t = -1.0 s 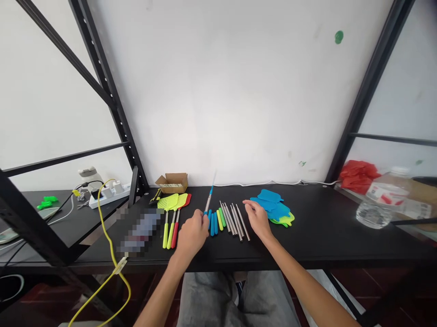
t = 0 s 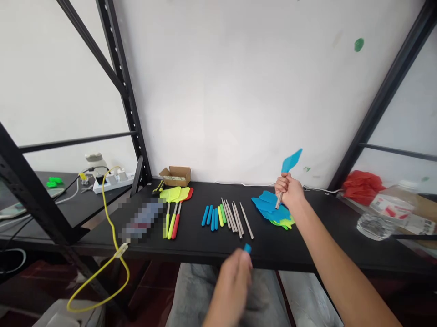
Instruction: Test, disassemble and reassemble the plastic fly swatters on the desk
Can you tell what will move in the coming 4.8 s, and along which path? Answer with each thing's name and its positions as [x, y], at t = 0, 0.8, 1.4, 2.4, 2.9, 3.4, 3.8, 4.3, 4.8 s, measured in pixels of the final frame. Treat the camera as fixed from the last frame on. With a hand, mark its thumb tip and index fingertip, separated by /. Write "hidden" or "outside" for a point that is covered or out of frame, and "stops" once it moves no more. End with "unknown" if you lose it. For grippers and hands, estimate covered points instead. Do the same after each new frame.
blue swatter head: [292, 161] [259, 186] [220, 197] [178, 181] [192, 198] [193, 205] [194, 206] [233, 206] [267, 206]
blue handle grip: [226, 215] [204, 215] stops
metal rod: [280, 196] [261, 227] hidden [255, 245] [255, 229] [254, 217] [239, 218] [240, 220] [241, 222]
right hand: [280, 174]/[282, 179] [257, 198]/[258, 204] unknown

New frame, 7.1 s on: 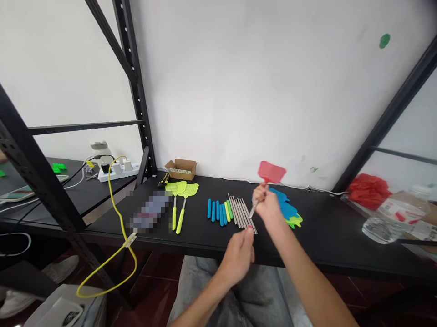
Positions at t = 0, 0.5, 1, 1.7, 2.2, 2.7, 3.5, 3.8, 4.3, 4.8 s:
red swatter head: [272, 172] [278, 181] [273, 187] [213, 206] [202, 204] [200, 200] [172, 189] [176, 190] [206, 202] [260, 202]
red handle grip: [216, 219] [211, 220] [207, 211] hidden hidden hidden [208, 212] stops
metal rod: [255, 207] [272, 223] [271, 234] [254, 262] [254, 239] [258, 230] [262, 223] [264, 226] [255, 222] [256, 220]
yellow handle grip: [180, 222] [180, 222] [180, 222] [180, 222] [180, 222] [180, 222] [180, 222] [180, 222] [180, 222] [189, 220]
left hand: [252, 228]/[254, 249] [210, 212]/[207, 201] [209, 212]/[210, 203] [233, 212]/[245, 220] [225, 205]/[237, 210] [229, 207]/[240, 216] [198, 191]/[206, 206] [202, 192]/[209, 207] [227, 208]/[229, 231] [220, 215]/[213, 224]
right hand: [262, 183]/[266, 188] [274, 196]/[275, 195] [271, 203]/[268, 205] [231, 224]/[233, 238] [229, 224]/[221, 230] [229, 227]/[231, 247] [254, 209]/[252, 195] [253, 209]/[249, 199] [251, 203]/[249, 194] [267, 200]/[266, 195]

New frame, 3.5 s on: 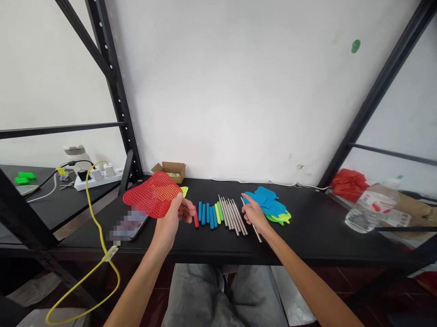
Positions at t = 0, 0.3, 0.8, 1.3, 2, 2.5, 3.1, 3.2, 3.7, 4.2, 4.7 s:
red swatter head: [153, 194] [159, 195] [193, 205] [249, 201] [258, 201] [266, 202] stops
yellow swatter head: [179, 192] [179, 192] [179, 192] [179, 192] [195, 178] [239, 180] [231, 182] [241, 172] [259, 173] [233, 181] [198, 200]
yellow handle grip: [167, 229] [167, 229] [167, 229] [176, 226] [187, 222] [229, 223] [226, 220] [231, 227] [189, 210] [194, 215] hidden
metal rod: [172, 208] [172, 208] [172, 208] [172, 208] [191, 198] [232, 206] [234, 208] [234, 208] [256, 212] [251, 231] hidden
left hand: [182, 194]/[192, 210] [187, 195]/[195, 211] [214, 210]/[217, 234] [208, 218]/[201, 228] [191, 213]/[187, 224] [233, 229]/[234, 236] [232, 220]/[234, 240] [241, 231]/[245, 254] [192, 212]/[192, 209] [204, 211]/[203, 207] [219, 205]/[226, 211]
right hand: [244, 209]/[241, 195] [243, 209]/[239, 198] [240, 203]/[238, 194] [255, 199]/[255, 194] [254, 200]/[249, 198] [233, 196]/[230, 200] [230, 186]/[233, 193] [241, 178]/[245, 184] [256, 185]/[258, 187] [237, 198]/[237, 204] [218, 218]/[221, 232]

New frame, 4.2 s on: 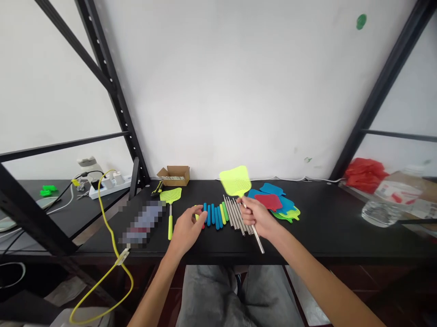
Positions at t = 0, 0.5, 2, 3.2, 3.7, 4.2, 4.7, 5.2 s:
yellow swatter head: [235, 181] [203, 201] [258, 203] [269, 202] stops
metal rod: [255, 231] hidden [261, 226] [250, 219] [250, 215] hidden hidden hidden
yellow swatter head: [171, 195] [171, 195] [171, 195] [203, 184] [231, 173] [275, 196] [280, 201] [291, 202]
yellow handle grip: [170, 227] [170, 227] [170, 227] [188, 215] [214, 217] [243, 242] [246, 233] [247, 228]
metal rod: [171, 210] [171, 210] [171, 210] [194, 201] [222, 196] [255, 221] [258, 220] [265, 216]
left hand: [207, 212]/[207, 208] [221, 206]/[229, 211] [235, 226]/[236, 242] [186, 220]/[190, 215] [218, 221]/[218, 216] [248, 243]/[249, 244] [244, 237]/[238, 252] [240, 233]/[242, 244]
right hand: [239, 197]/[239, 204] [220, 219]/[224, 233] [262, 200]/[261, 203] [255, 225]/[251, 223] [257, 219]/[249, 216] [257, 217]/[251, 222] [259, 215]/[253, 221] [268, 213]/[262, 215]

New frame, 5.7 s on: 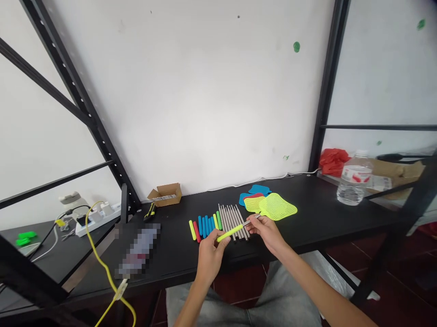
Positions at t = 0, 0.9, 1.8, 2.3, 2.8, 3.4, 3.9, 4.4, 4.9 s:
yellow swatter head: [277, 207] [283, 200] [253, 193] [215, 221] [213, 223] [208, 220] [257, 202] [257, 198] [257, 198]
yellow handle grip: [229, 233] [209, 234] [187, 231] [182, 230] stops
metal rod: [251, 221] [245, 220] [271, 236] [265, 268] [260, 277] [269, 255] [291, 226] [255, 229] [238, 222]
left hand: [228, 236]/[228, 242] [206, 234]/[207, 244] [190, 231]/[193, 230] [232, 231]/[242, 231] [223, 227]/[231, 226] [221, 227]/[223, 233] [266, 206]/[263, 214] [211, 241]/[205, 222] [212, 243]/[206, 225]
right hand: [250, 216]/[247, 220] [261, 209]/[257, 212] [260, 208]/[254, 213] [238, 232]/[243, 245] [230, 239]/[233, 255] [248, 216]/[244, 224] [282, 199]/[279, 202] [245, 210]/[243, 203] [241, 231]/[239, 217]

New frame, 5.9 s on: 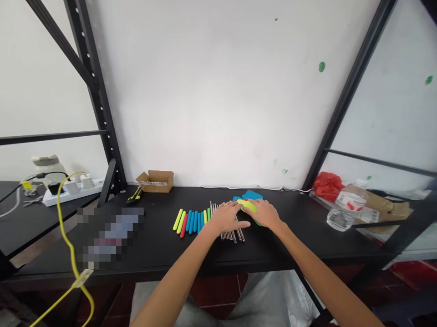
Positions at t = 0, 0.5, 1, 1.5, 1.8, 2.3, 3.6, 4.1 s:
yellow swatter head: [247, 206] [257, 205] [260, 210] [256, 211] [256, 211] [249, 204] stops
metal rod: [246, 223] [258, 225] stops
pile of blue and green swatter heads: [253, 203] [263, 213] [268, 221] [264, 223] [260, 218] [252, 212] stops
left hand: [249, 226]/[244, 206] [259, 219]/[254, 203] [262, 221]/[255, 200] [249, 225]/[249, 212] [258, 241]/[254, 229] [233, 240]/[230, 219] [185, 237]/[175, 219] unknown
right hand: [246, 208]/[249, 200] [255, 199]/[258, 195] [260, 202]/[266, 203] [260, 210]/[263, 204] [260, 223]/[261, 208] [249, 217]/[252, 205] [258, 220]/[263, 205] [257, 223]/[261, 209]

